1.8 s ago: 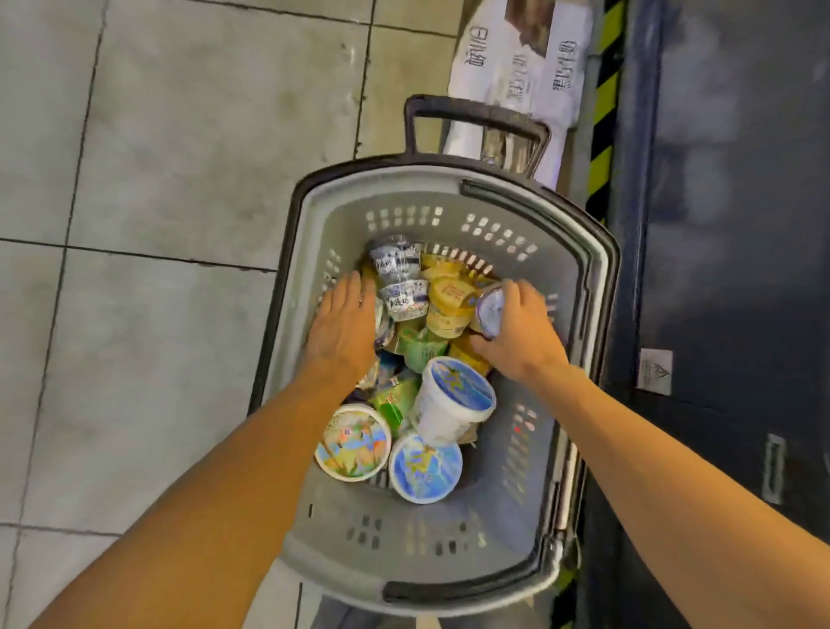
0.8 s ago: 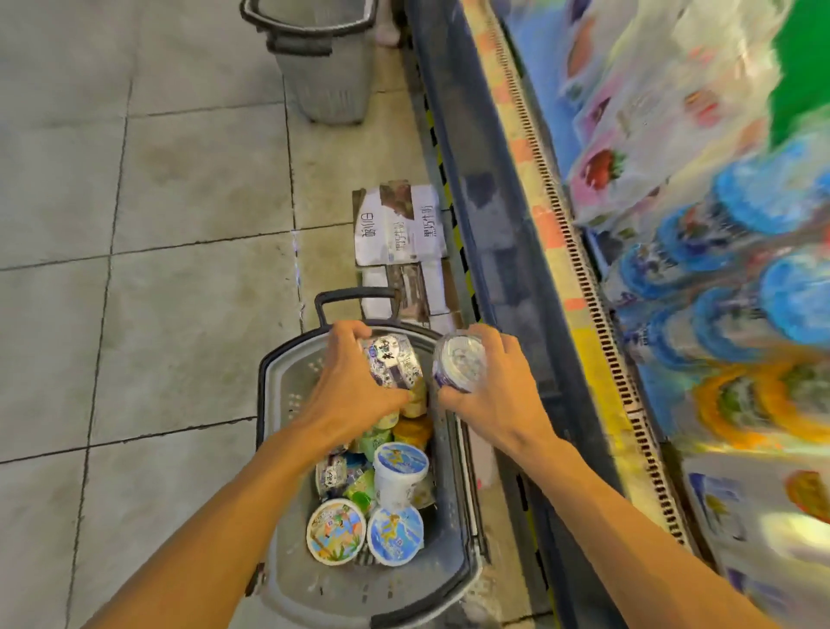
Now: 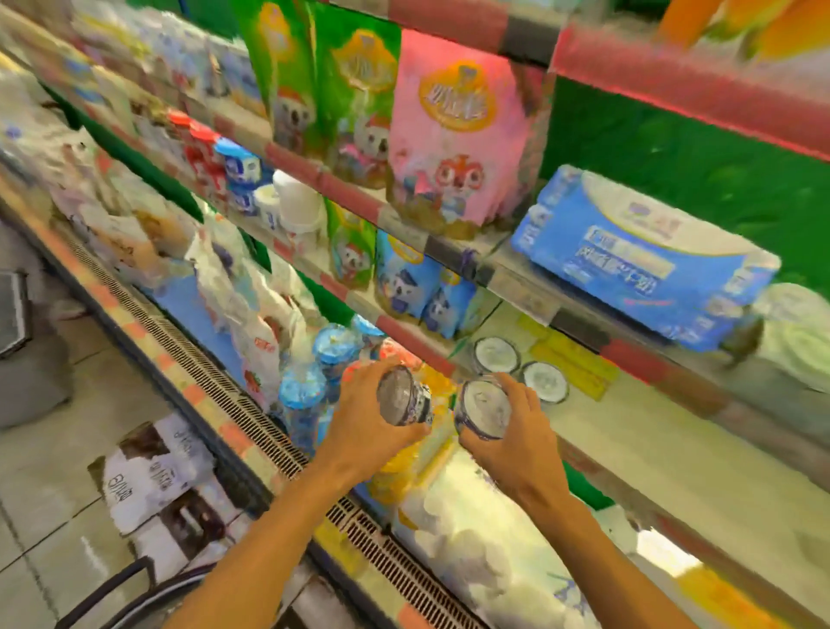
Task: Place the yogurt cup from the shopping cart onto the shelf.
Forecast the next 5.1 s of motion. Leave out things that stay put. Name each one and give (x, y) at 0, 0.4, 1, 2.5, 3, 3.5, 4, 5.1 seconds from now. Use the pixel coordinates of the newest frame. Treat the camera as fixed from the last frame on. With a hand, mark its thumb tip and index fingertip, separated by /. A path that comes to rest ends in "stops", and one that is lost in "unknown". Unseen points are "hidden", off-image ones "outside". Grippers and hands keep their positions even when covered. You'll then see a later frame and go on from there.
small blue-and-white patterned yogurt cup: (403, 396) (508, 345) (516, 335) (521, 324) stops
small blue-and-white patterned yogurt cup: (482, 407) (566, 387) (558, 363) (566, 350) stops
left hand: (432, 429)/(406, 362) (512, 372)/(512, 312) (524, 362)/(509, 314) (525, 353)/(487, 300) (473, 375)/(453, 353) (209, 533)/(189, 509) outside outside
right hand: (456, 431)/(487, 379) (538, 404)/(576, 371) (539, 378)/(552, 359) (542, 367)/(558, 350) (508, 406)/(537, 389) (261, 540)/(285, 488) outside outside

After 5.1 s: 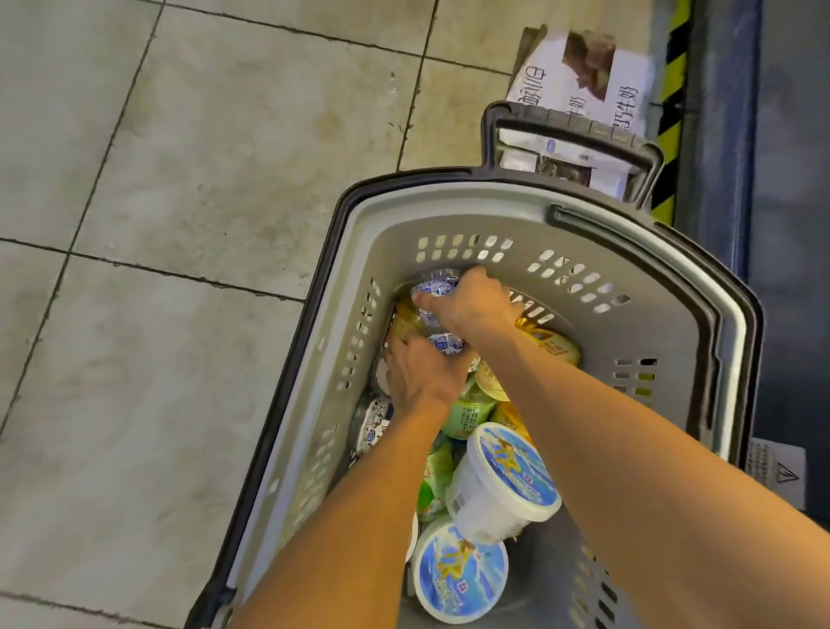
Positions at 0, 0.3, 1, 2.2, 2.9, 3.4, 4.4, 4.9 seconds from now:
small blue-and-white patterned yogurt cup: (437, 291) (458, 286) hidden hidden hidden hidden hidden hidden
right hand: (413, 291)/(466, 285) (434, 270)/(485, 278) unknown

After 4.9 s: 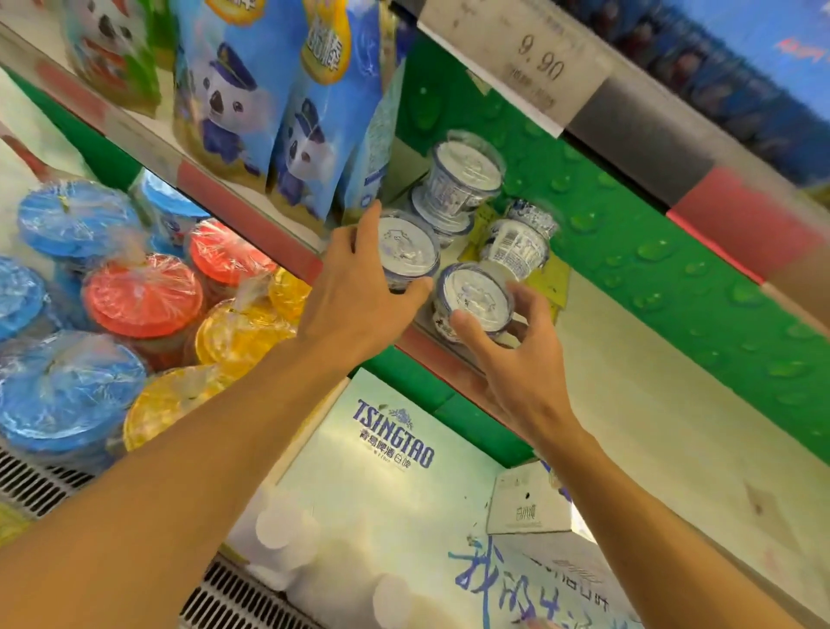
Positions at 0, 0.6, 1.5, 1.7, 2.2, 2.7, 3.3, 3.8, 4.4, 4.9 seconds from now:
small blue-and-white patterned yogurt cup: (532, 218) (532, 218) (532, 218) (520, 199) (534, 204) (538, 223) (543, 230) stops
left hand: (429, 277)/(372, 197) (476, 287)/(437, 228) (476, 286)/(437, 225) (474, 285)/(438, 221) (475, 286)/(438, 224) (477, 288)/(441, 224) (176, 339)/(165, 320) unknown
right hand: (454, 314)/(501, 282) (505, 219)/(526, 232) (541, 228)/(551, 230) (519, 193)/(534, 208) (515, 191)/(541, 206) (502, 250)/(558, 225) (381, 359)/(415, 307) outside outside outside

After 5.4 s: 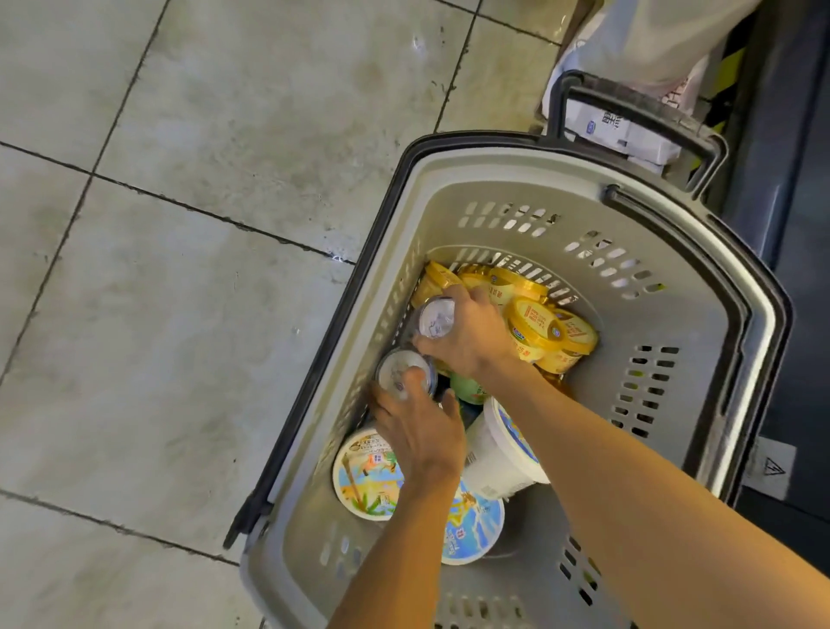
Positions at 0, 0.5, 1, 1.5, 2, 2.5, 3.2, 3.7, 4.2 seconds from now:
small blue-and-white patterned yogurt cup: (405, 375) (413, 341) (423, 346) (440, 361) hidden hidden hidden hidden hidden
small blue-and-white patterned yogurt cup: (438, 319) (460, 341) (493, 354) (563, 365) hidden hidden hidden hidden hidden
left hand: (449, 393)/(422, 378) (443, 363)/(397, 352) (445, 369)/(403, 344) (472, 388)/(406, 354) unknown
right hand: (415, 340)/(448, 294) (430, 359)/(468, 308) (461, 375)/(498, 310) (517, 382)/(561, 322) unknown

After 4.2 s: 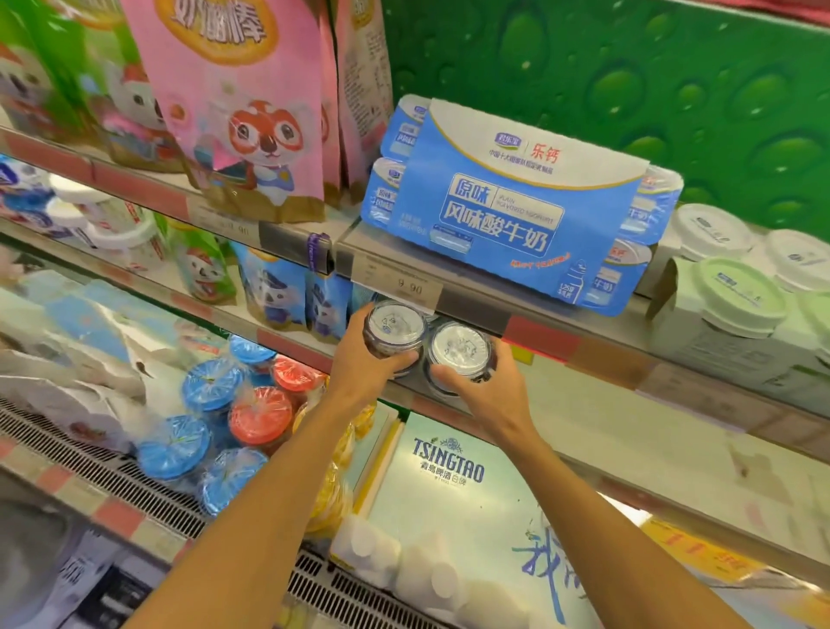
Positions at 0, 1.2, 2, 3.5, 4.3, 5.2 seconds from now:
left hand: (417, 358)/(381, 308) outside outside outside outside outside
right hand: (432, 370)/(468, 344) (252, 626)/(273, 565) outside outside outside outside

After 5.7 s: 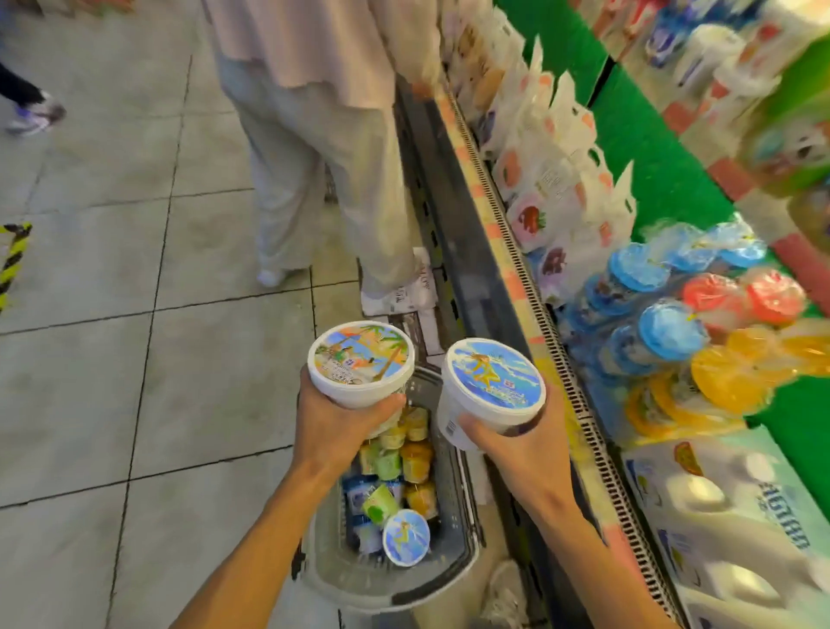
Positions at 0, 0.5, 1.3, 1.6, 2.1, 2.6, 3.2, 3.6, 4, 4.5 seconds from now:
white yogurt tub with tropical picture lid: (361, 363) outside outside outside outside outside outside outside hidden hidden
white yogurt tub with blue lid: (492, 386) outside outside outside outside outside outside outside hidden hidden
left hand: (403, 404)/(347, 351) outside/(775, 416) outside outside outside outside outside (714, 474)/(690, 452) (413, 500)/(409, 485) (375, 525)/(371, 518)
right hand: (460, 427)/(518, 370) outside outside outside outside outside outside outside (520, 500)/(527, 486) (422, 511)/(431, 491)

